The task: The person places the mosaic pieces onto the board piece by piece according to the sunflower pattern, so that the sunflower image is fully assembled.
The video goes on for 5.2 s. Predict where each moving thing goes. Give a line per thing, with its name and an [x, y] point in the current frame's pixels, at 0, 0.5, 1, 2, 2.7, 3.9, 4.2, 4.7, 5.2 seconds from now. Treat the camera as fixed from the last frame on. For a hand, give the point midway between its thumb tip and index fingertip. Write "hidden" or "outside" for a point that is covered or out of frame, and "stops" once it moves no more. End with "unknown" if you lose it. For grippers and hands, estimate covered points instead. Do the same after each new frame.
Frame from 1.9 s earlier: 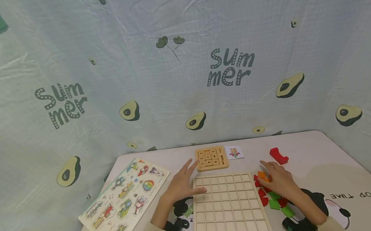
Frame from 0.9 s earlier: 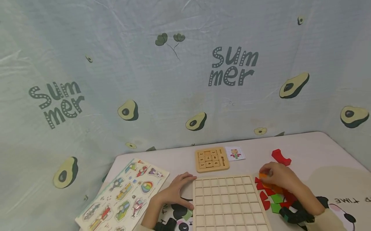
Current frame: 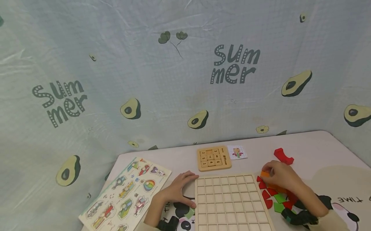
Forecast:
orange square mosaic piece: [265, 175] [253, 179] [243, 184] [226, 188] stops
right hand: [259, 176] [247, 181] [237, 186] [222, 190] [225, 188] [252, 182] [253, 181] stops

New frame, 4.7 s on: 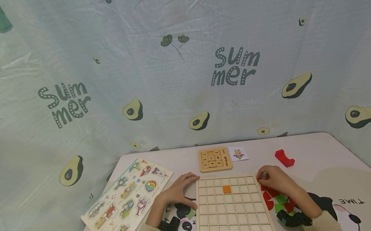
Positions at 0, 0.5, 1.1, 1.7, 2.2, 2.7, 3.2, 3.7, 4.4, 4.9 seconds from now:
red triangle mosaic piece: [260, 180] [260, 179] [254, 179] [241, 187] [237, 189] stops
right hand: [255, 181] [255, 181] [248, 181] [237, 189] [232, 192] [232, 192] [232, 191] [241, 181] [262, 175] [275, 175]

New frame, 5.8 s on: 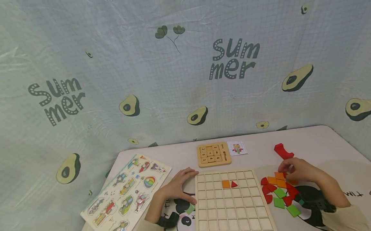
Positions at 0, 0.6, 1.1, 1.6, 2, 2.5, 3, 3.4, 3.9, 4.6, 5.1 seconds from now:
red triangle mosaic piece: [285, 175] [284, 173] [282, 169] [271, 170] [261, 173] [249, 175] [234, 182] [224, 183] [218, 184] stops
right hand: [279, 176] [279, 175] [276, 172] [265, 173] [255, 175] [243, 179] [229, 183] [221, 187] [215, 187] stops

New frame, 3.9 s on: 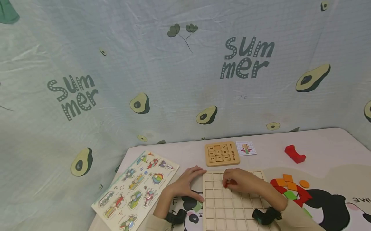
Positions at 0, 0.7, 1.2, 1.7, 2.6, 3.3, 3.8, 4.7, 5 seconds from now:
orange round mosaic piece: [304, 184] [304, 184] [304, 184] [304, 184] [304, 184] [304, 184] [304, 184] [299, 179] [298, 178]
right hand: [223, 187] [222, 187] [223, 188] [230, 185] [257, 181] [284, 178] [295, 181] [293, 181] [290, 180]

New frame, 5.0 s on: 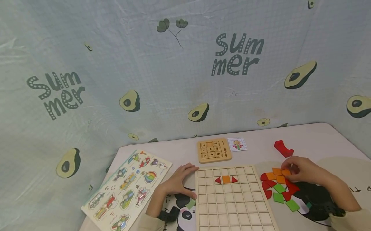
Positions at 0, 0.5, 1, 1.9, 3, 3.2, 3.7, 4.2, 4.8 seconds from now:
orange round mosaic piece: [286, 173] [274, 171] [259, 176] [236, 188] [228, 188] stops
right hand: [279, 174] [269, 172] [253, 178] [232, 191] [228, 188] [234, 187] [248, 183] [263, 178] [266, 179]

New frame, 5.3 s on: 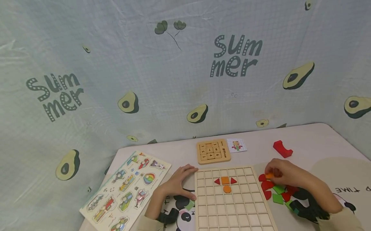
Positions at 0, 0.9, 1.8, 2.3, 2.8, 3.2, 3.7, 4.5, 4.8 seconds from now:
orange square mosaic piece: [270, 176] [252, 186] [238, 188] stops
right hand: [264, 178] [247, 189] [236, 192] [233, 193] [243, 183] [252, 176] [263, 172] [267, 174] [267, 173]

